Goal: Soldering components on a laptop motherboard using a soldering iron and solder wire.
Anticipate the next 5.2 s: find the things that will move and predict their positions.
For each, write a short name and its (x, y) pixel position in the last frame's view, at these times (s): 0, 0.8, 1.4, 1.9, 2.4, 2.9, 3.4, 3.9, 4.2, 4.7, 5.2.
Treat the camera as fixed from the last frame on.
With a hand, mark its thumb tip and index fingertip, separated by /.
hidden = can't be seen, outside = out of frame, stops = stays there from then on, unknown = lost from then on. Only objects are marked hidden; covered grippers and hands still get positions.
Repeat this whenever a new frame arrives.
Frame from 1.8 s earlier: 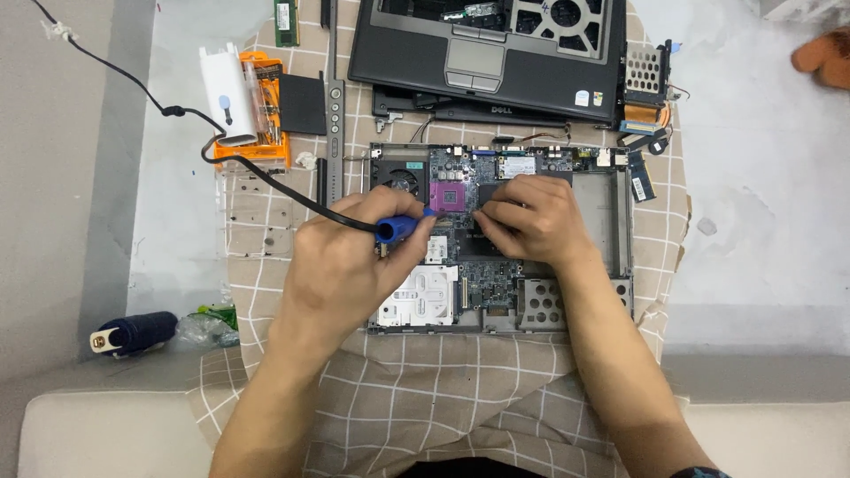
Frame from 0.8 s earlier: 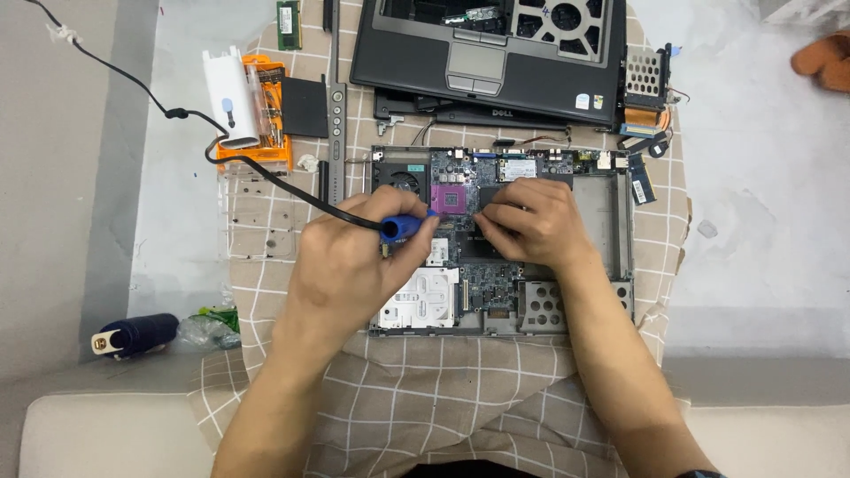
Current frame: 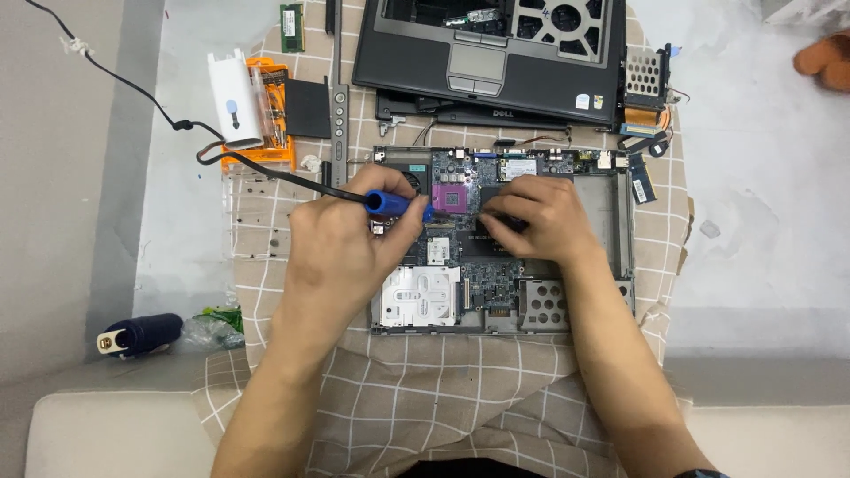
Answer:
blue soldering iron: (412, 208) (409, 211) (387, 220) (383, 224) (381, 225) (386, 225) (372, 224) (364, 224) (364, 224) (363, 226) (307, 235)
thin solder wire: (467, 216) (475, 211) (479, 208) (482, 211) (484, 204) (487, 202) (487, 201) (486, 202) (487, 200) (488, 200) (536, 202)
left hand: (425, 203)/(409, 206) (419, 205)/(407, 208) (377, 216)/(361, 222) (375, 214)/(354, 217) (372, 213)/(352, 216) (376, 213)/(362, 216) (353, 211)/(338, 217) (343, 213)/(329, 220) (344, 215)/(328, 221) (344, 216)/(328, 220) (223, 237)/(221, 240)
right hand: (482, 214)/(491, 212) (491, 207)/(495, 213) (494, 203)/(500, 207) (497, 205)/(504, 210) (500, 199)/(511, 213) (501, 198)/(510, 210) (502, 195)/(513, 211) (501, 198)/(510, 213) (502, 197)/(512, 211) (502, 197)/(513, 212) (560, 193)/(556, 210)

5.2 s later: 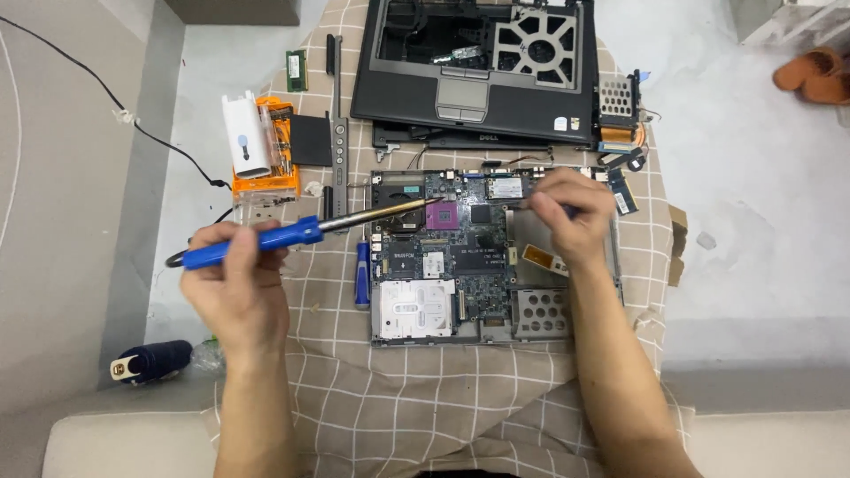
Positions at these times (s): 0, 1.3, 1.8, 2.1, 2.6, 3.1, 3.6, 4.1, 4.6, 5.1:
blue soldering iron: (311, 230) (290, 256) (355, 238) (354, 237) (363, 241) (373, 237) stops
thin solder wire: (511, 203) hidden (471, 228) (459, 232) stops
left hand: (241, 229)/(238, 233) (204, 248)/(202, 241) (336, 241)/(318, 233) (340, 236)/(324, 229) (350, 241)/(336, 231) (365, 236)/(354, 226) stops
right hand: (531, 194)/(530, 211) (599, 230)/(602, 240) (488, 229)/(494, 232) (476, 228)/(482, 233) stops

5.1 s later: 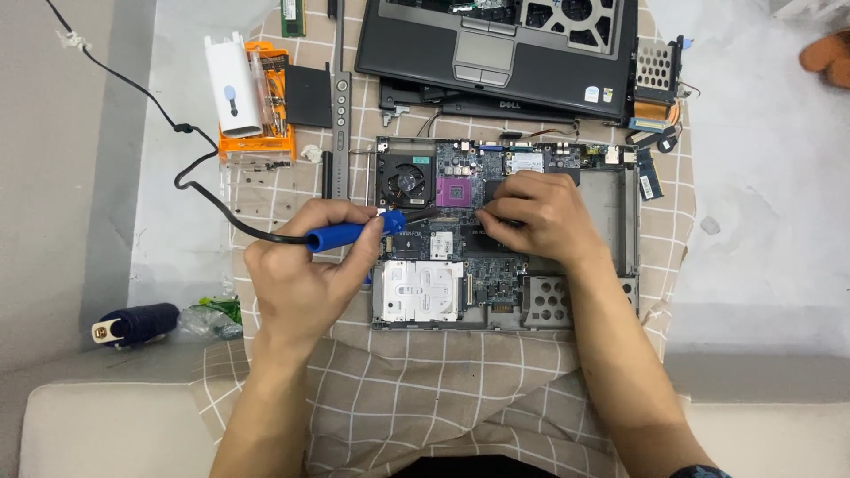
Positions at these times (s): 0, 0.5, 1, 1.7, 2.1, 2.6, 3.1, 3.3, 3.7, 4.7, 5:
blue soldering iron: (382, 226) (384, 227) (386, 227) (386, 228) (388, 228) (362, 225) (361, 237) (362, 238) (364, 238) (376, 237) (377, 237)
left hand: (374, 224)/(362, 213) (377, 222)/(364, 229) (381, 219)/(367, 230) (382, 220)/(368, 229) (384, 222)/(371, 229) (351, 216)/(341, 228) (349, 231)/(338, 246) (354, 232)/(343, 244) (354, 234)/(344, 246) (370, 231)/(359, 242) (370, 232)/(362, 245)

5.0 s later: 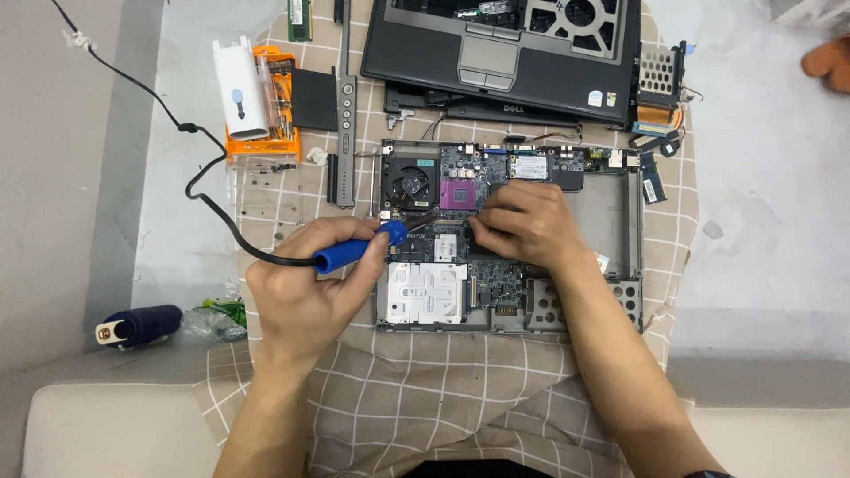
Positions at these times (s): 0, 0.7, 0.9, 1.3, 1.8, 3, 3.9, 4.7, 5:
thin solder wire: (457, 219) (457, 218) (457, 217) (457, 217) (458, 218) (460, 221) (470, 214) (476, 210) (475, 209)
left hand: (377, 233)/(369, 245) (376, 231)/(368, 243) (372, 233)/(361, 245) (379, 231)/(368, 243) (379, 231)/(371, 244) (398, 227)/(393, 233) (362, 240)/(355, 252) (371, 237)/(364, 249) (373, 247)/(357, 235)
right hand: (472, 213)/(487, 225) (474, 211)/(487, 224) (474, 211)/(487, 222) (473, 210)/(487, 223) (473, 210)/(487, 223) (476, 214)/(487, 220) (483, 210)/(491, 218) (491, 203)/(499, 214) (495, 207)/(497, 212)

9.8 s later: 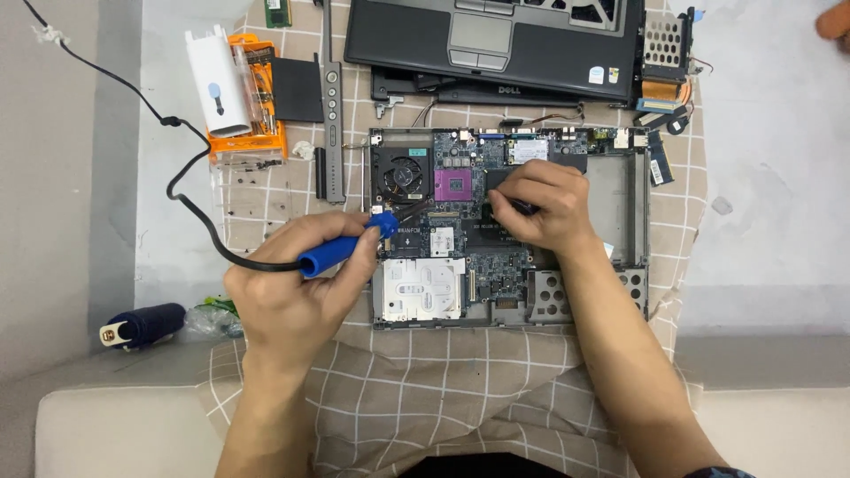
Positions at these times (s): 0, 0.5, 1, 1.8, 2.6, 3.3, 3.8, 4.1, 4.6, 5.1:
blue soldering iron: (372, 232) (374, 234) (373, 236) (372, 236) (348, 243) (204, 350) (353, 283) (374, 276) (383, 276) (387, 277)
thin solder wire: (474, 195) (471, 197) (473, 195) (472, 196) (479, 196) (508, 256) (454, 224) stops
left hand: (371, 236)/(352, 224) (373, 238)/(354, 227) (370, 241)/(352, 230) (367, 238)/(352, 232) (332, 252)/(310, 242) (18, 416)/(46, 383) (346, 317)/(328, 297) (372, 303)/(364, 285) (383, 306)/(376, 285) (385, 305)/(378, 288)
right hand: (493, 191)/(497, 197) (489, 197)/(493, 200) (493, 191)/(497, 197) (491, 194)/(495, 200) (498, 192)/(499, 195) (546, 269)/(545, 265) (473, 221)/(477, 229) stops

